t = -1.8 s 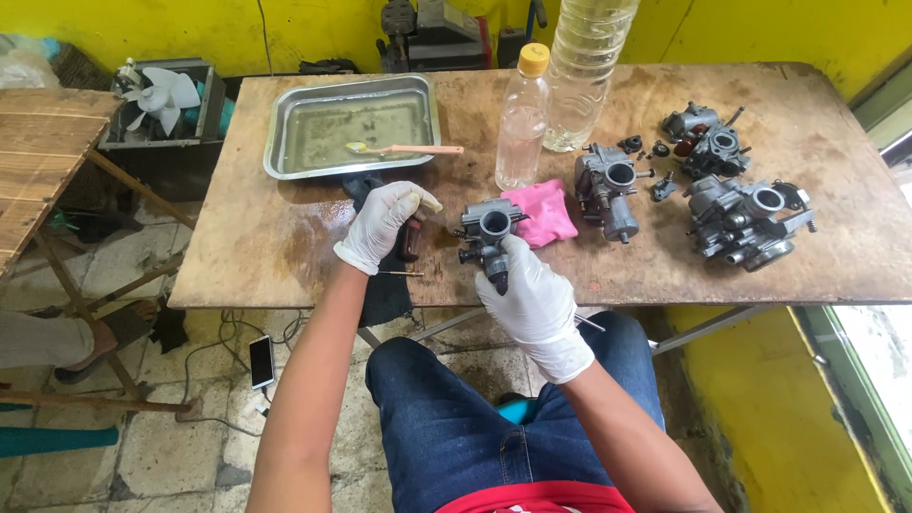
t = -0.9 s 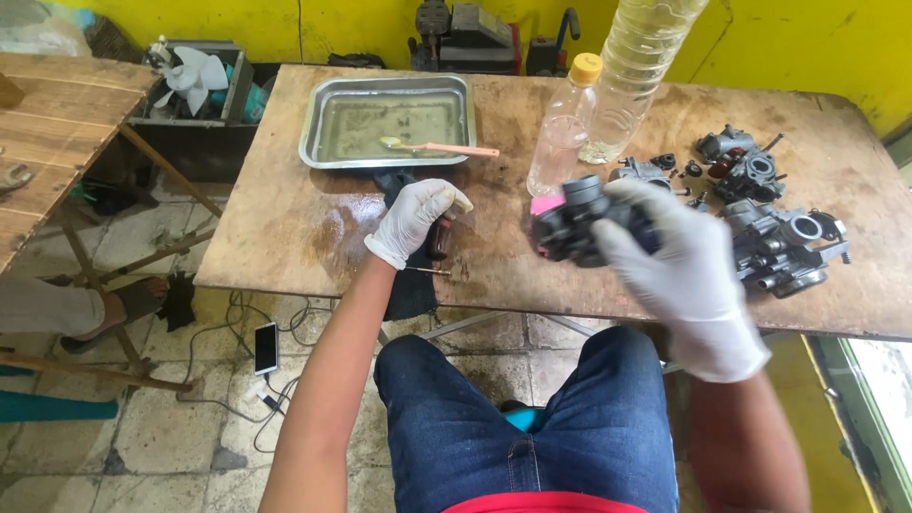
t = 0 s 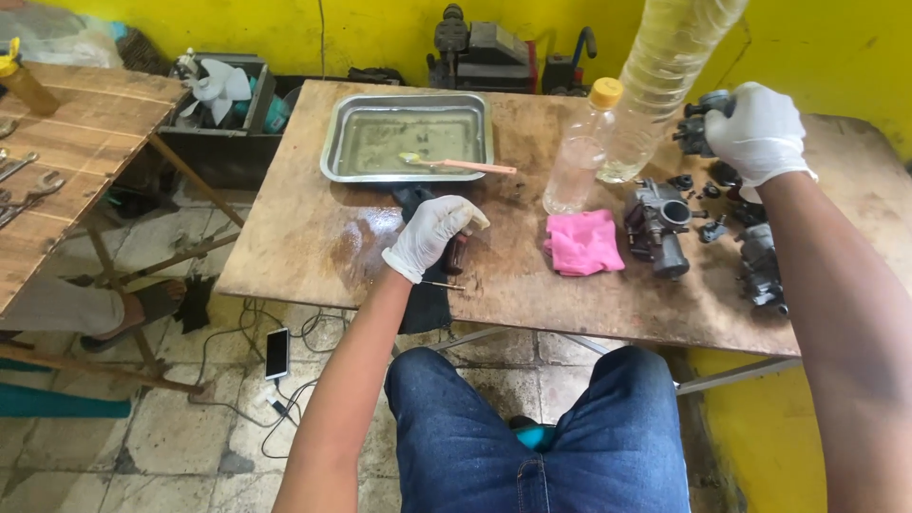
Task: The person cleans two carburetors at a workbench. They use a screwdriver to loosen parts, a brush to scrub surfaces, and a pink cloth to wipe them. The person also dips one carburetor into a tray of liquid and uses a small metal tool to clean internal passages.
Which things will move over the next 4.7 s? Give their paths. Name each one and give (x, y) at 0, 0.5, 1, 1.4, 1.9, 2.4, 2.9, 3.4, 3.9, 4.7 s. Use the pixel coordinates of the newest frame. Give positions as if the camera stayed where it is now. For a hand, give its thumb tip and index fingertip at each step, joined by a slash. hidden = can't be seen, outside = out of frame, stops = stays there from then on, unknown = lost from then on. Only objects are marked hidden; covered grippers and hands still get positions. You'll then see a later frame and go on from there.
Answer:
small dark grey carburetor with black cap: (703, 125) (714, 132) (688, 186) (494, 109) (516, 123) (502, 132) (500, 154) (498, 157) (506, 140) (520, 123)
left hand: (470, 210)/(485, 227) (471, 211)/(485, 227) (488, 216)/(489, 225) stops
right hand: (718, 116)/(727, 123) (721, 100)/(741, 115) (668, 172)/(657, 137) (479, 69)/(497, 56) (494, 88)/(514, 73) (495, 103)/(518, 98) (503, 140)/(511, 128) (495, 147)/(501, 127) (513, 124)/(517, 130) (514, 166)/(506, 151)

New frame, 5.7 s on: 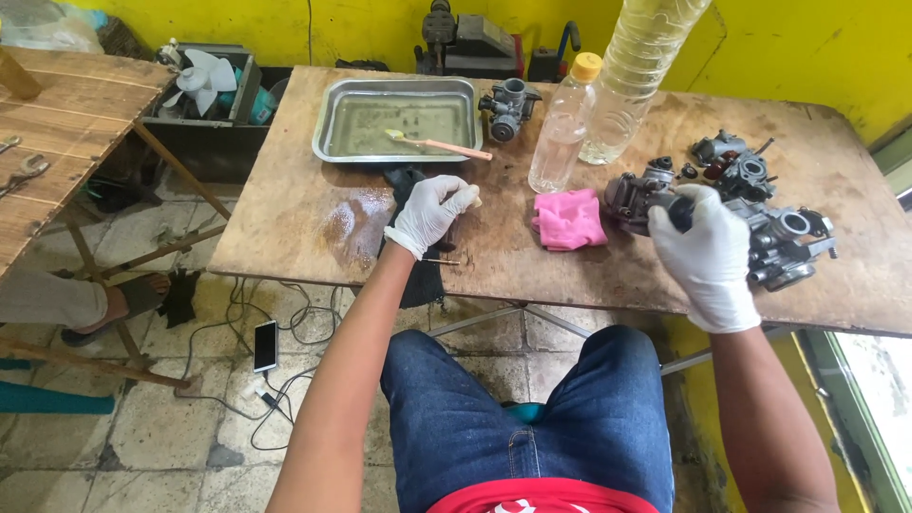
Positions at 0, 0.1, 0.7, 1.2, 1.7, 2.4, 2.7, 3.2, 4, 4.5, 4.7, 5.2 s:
long silver-grey carburetor: (641, 201) (650, 200) (574, 227) (555, 232) (544, 236) (543, 231) (536, 239) (540, 245) (551, 249) (541, 281) stops
purple-handled screwdriver with red collar: hidden hidden (657, 274) (635, 280) (623, 289) (616, 283) (615, 280) (622, 262) (624, 270) (615, 303) (615, 304) hidden
right hand: (658, 211)/(676, 195) (668, 203)/(683, 186) (632, 219)/(629, 203) (606, 230)/(605, 210) (595, 230)/(587, 216) (578, 233)/(585, 211) (560, 252)/(566, 213) (566, 278)/(577, 230) (568, 294)/(572, 249) (575, 298)/(576, 267) (576, 298)/(577, 267) (581, 302)/(580, 277)

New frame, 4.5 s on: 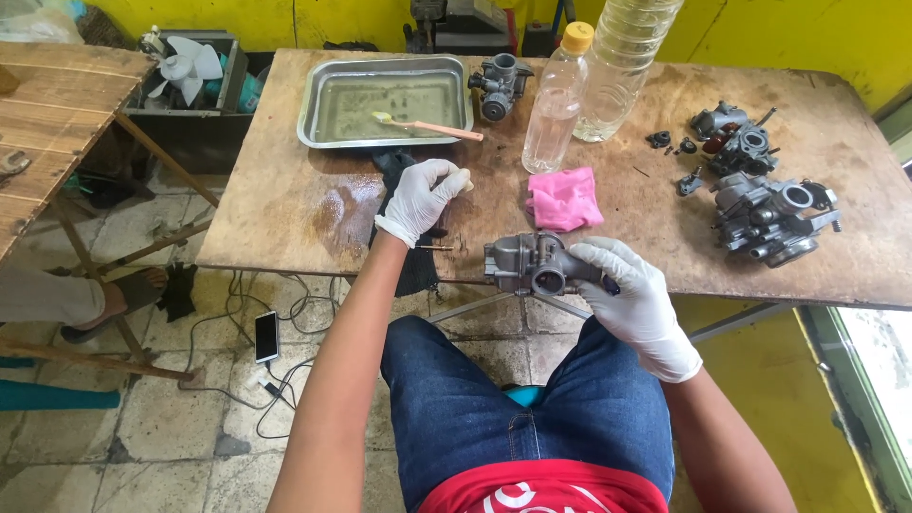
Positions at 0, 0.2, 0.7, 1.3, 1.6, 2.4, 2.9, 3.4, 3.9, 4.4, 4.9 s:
long silver-grey carburetor: (533, 265) (534, 266) (534, 272) (527, 291) (527, 290) (534, 255) (535, 231) (534, 231) (533, 196) stops
purple-handled screwdriver with red collar: (610, 285) (610, 286) hidden hidden hidden (610, 271) (603, 251) (601, 250) hidden hidden hidden
right hand: (569, 282)/(570, 250) (571, 282)/(570, 250) (576, 285)/(574, 260) (574, 311)/(557, 299) (576, 309)/(557, 299) (571, 270)/(569, 235) (556, 259)/(560, 221) (562, 258)/(562, 222) (556, 218)/(560, 199) (561, 208)/(562, 195) (561, 209)/(560, 198)

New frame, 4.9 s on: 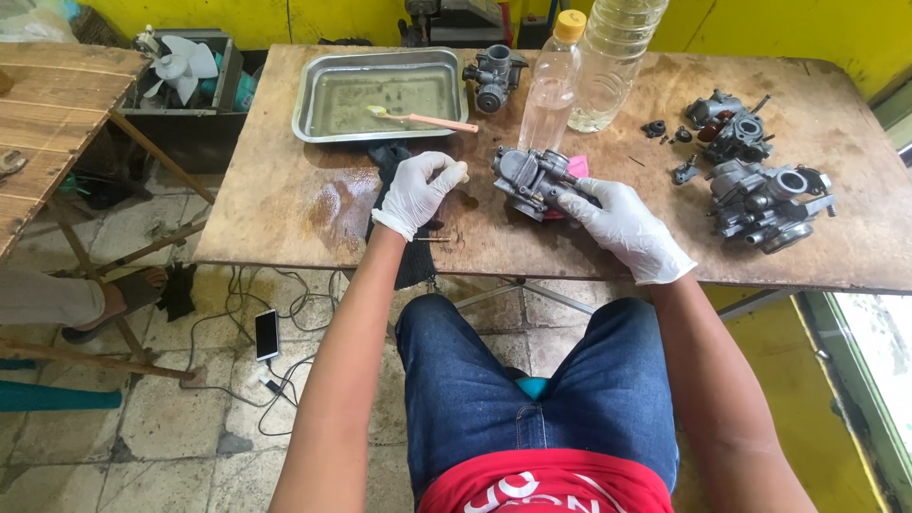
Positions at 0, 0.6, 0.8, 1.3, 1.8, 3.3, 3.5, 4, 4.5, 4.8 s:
long silver-grey carburetor: (534, 181) (534, 181) (535, 182) (528, 205) (516, 206) (506, 200) stops
purple-handled screwdriver with red collar: hidden hidden (590, 205) (596, 177) (577, 176) stops
left hand: (469, 165)/(463, 177) (470, 166)/(464, 177) (469, 164)/(463, 176) (469, 165)/(463, 177) (469, 167)/(466, 178) (465, 196)/(477, 187) (475, 218)/(480, 181) (480, 247)/(481, 184) (484, 245)/(478, 192) (483, 245)/(478, 192)
right hand: (556, 198)/(556, 187) (554, 200)/(558, 190) (546, 219)/(554, 192) (551, 213)/(555, 177) (542, 196)/(530, 162) (541, 186)/(520, 165) stops

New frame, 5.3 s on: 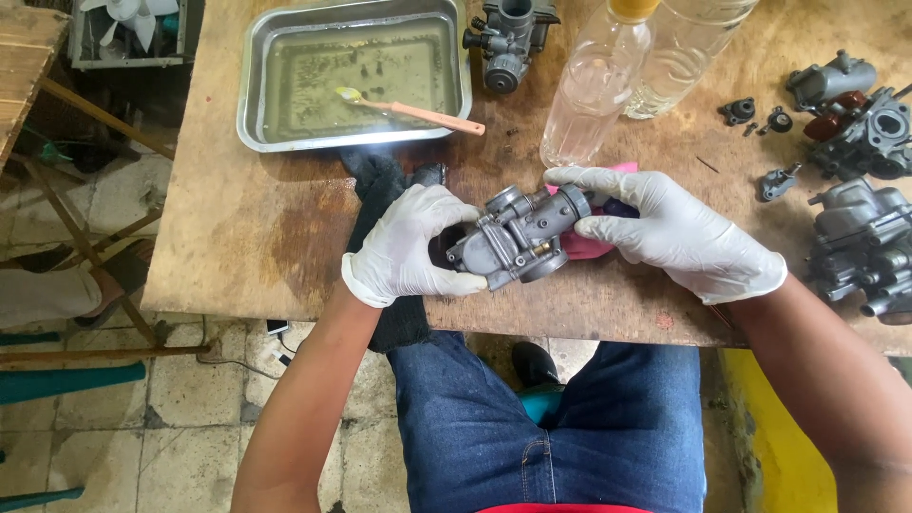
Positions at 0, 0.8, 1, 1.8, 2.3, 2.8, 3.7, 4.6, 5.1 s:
long silver-grey carburetor: (517, 235) (508, 215) (507, 214) (506, 211) (506, 207) (507, 210) (507, 208) (514, 254) (515, 255)
purple-handled screwdriver with red collar: (620, 209) (645, 213) (646, 214) (665, 248) stops
thin metal cleaning tool: (425, 287) (425, 287) (425, 287) (425, 287) (413, 291) (429, 292) (569, 296) (640, 258) (626, 269)
left hand: (486, 284)/(483, 221) (461, 224)/(442, 235) (462, 222)/(444, 235) (474, 217)/(460, 225) (473, 216)/(462, 218) (473, 216)/(461, 223) (474, 211)/(464, 219) (487, 297)/(486, 235) (481, 300)/(486, 233)
right hand: (576, 226)/(545, 178) (619, 221)/(569, 171) (639, 216)/(596, 170) (469, 355)/(450, 309) (441, 323)/(441, 300) (461, 297)/(467, 297) (542, 298)/(540, 298) (609, 255)/(608, 242) (577, 259)/(574, 252)

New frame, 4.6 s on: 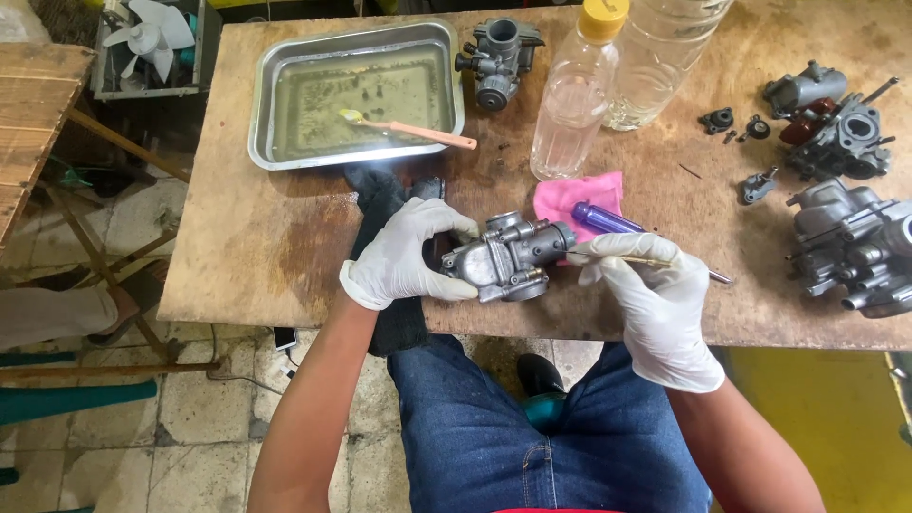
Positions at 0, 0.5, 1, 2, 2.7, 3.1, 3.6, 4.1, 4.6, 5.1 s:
thin metal cleaning tool: (621, 258) (608, 268) (595, 264) (610, 242) (593, 260) (571, 259) (570, 242) (581, 256) stops
right hand: (592, 255)/(592, 244) (562, 260)/(558, 253) (562, 254)/(555, 254) (589, 236)/(578, 231) (554, 247)/(552, 243) (552, 245)/(540, 247) (555, 244)/(547, 242) (536, 243)/(538, 235) (541, 237)/(544, 230) (544, 239)/(547, 232)

